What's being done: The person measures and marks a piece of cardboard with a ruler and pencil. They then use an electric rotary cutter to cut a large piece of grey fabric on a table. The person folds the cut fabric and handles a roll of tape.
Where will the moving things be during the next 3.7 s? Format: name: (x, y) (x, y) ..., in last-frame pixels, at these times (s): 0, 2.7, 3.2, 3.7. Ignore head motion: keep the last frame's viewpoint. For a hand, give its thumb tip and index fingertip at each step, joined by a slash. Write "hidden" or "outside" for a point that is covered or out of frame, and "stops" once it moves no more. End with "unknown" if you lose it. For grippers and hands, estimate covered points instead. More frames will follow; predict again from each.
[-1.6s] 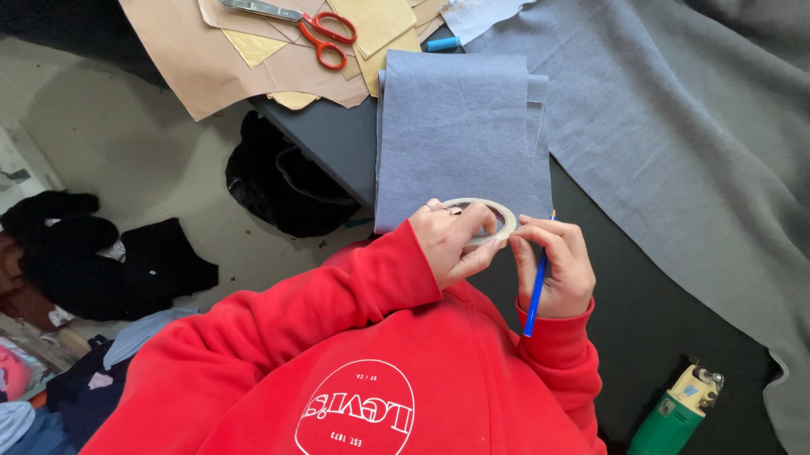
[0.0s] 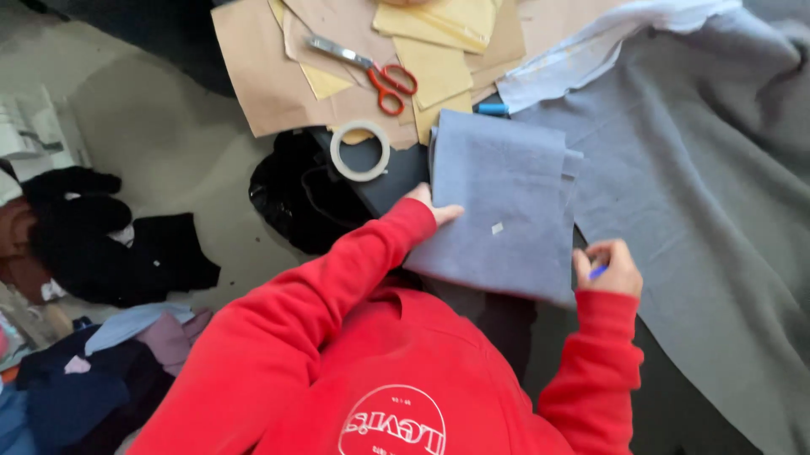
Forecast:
folded blue-grey fabric piece: (497, 205) outside stops
blue pen: (597, 270) hidden hidden (560, 246)
left hand: (460, 206)/(434, 187) outside outside (490, 143)/(535, 84)

